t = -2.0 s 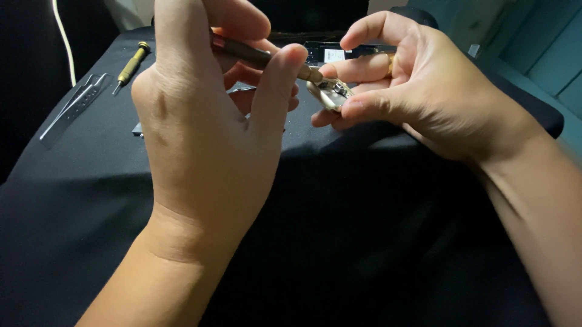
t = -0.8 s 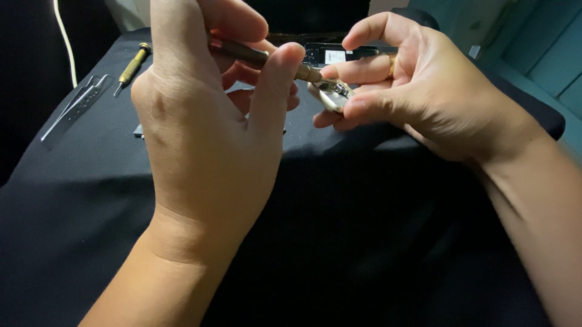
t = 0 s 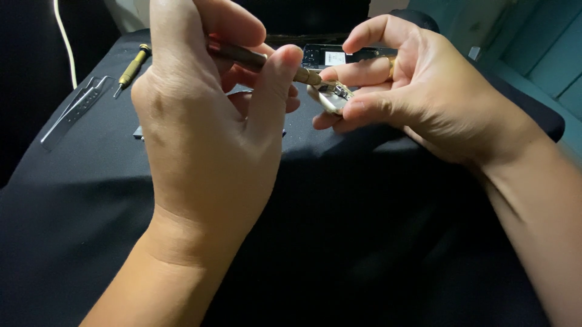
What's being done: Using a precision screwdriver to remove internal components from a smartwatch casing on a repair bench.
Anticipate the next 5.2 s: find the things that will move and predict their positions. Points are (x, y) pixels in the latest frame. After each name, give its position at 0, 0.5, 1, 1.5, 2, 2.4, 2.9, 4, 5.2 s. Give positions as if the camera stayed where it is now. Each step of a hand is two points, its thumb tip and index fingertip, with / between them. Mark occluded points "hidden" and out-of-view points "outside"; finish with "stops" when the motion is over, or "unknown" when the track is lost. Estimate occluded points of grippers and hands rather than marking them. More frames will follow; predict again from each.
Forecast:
bronze precision screwdriver with red band: (258, 61) (262, 61) (266, 63) (267, 63) (158, 42) (182, 68) (181, 68) (180, 74) (186, 88)
left hand: (293, 40)/(249, 38) (289, 53)/(254, 39) (287, 67)/(258, 23) (296, 65)/(254, 13) (185, 32)/outside (188, 65)/(156, 8) (189, 62)/(155, 8) (194, 69)/(147, 20) (191, 89)/(168, 32)
right hand: (340, 114)/(343, 53) (342, 113)/(343, 54) (341, 115)/(343, 55) (340, 115)/(341, 56) (335, 111)/(339, 59) (337, 109)/(340, 60) (336, 110)/(340, 61) (331, 110)/(335, 68) (331, 111)/(334, 71)

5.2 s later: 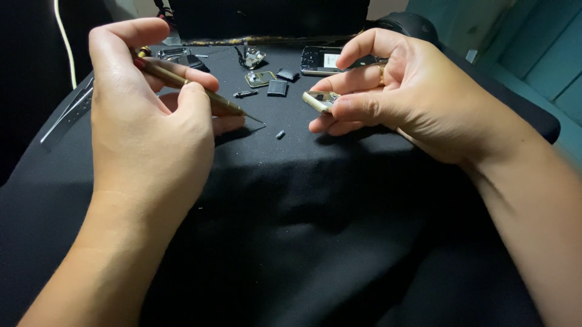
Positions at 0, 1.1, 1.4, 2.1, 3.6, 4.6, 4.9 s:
bronze precision screwdriver with red band: (186, 87) (170, 58) (254, 48) (260, 59) (265, 70) (258, 87) (266, 86)
left hand: (191, 88)/(169, 32) (189, 53)/(137, 13) (269, 37)/outside (277, 50)/(237, 6) (291, 57)/(274, 39) (282, 76)/(285, 31) (288, 82)/(287, 30)

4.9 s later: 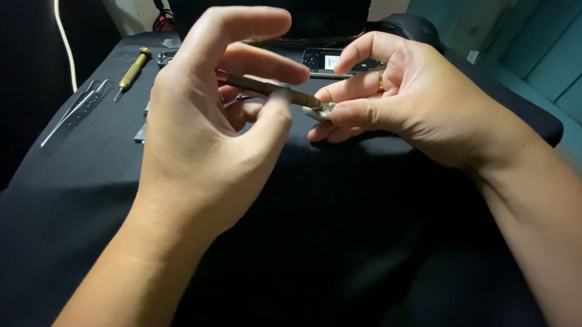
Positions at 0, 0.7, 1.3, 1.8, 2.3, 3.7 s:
bronze precision screwdriver with red band: (267, 89) (259, 96) (262, 95) (260, 93) (254, 90) (203, 75)
silver smartwatch casing: (321, 112) (325, 115) (324, 113) (324, 113) (327, 110) (359, 113)
left hand: (290, 84)/(288, 32) (290, 78)/(285, 55) (284, 85)/(286, 46) (283, 82)/(290, 38) (281, 73)/(272, 32) (211, 58)/(190, 16)
right hand: (330, 117)/(335, 78) (331, 121)/(331, 80) (330, 119)/(333, 80) (330, 122)/(333, 79) (330, 120)/(332, 75) (331, 131)/(350, 131)

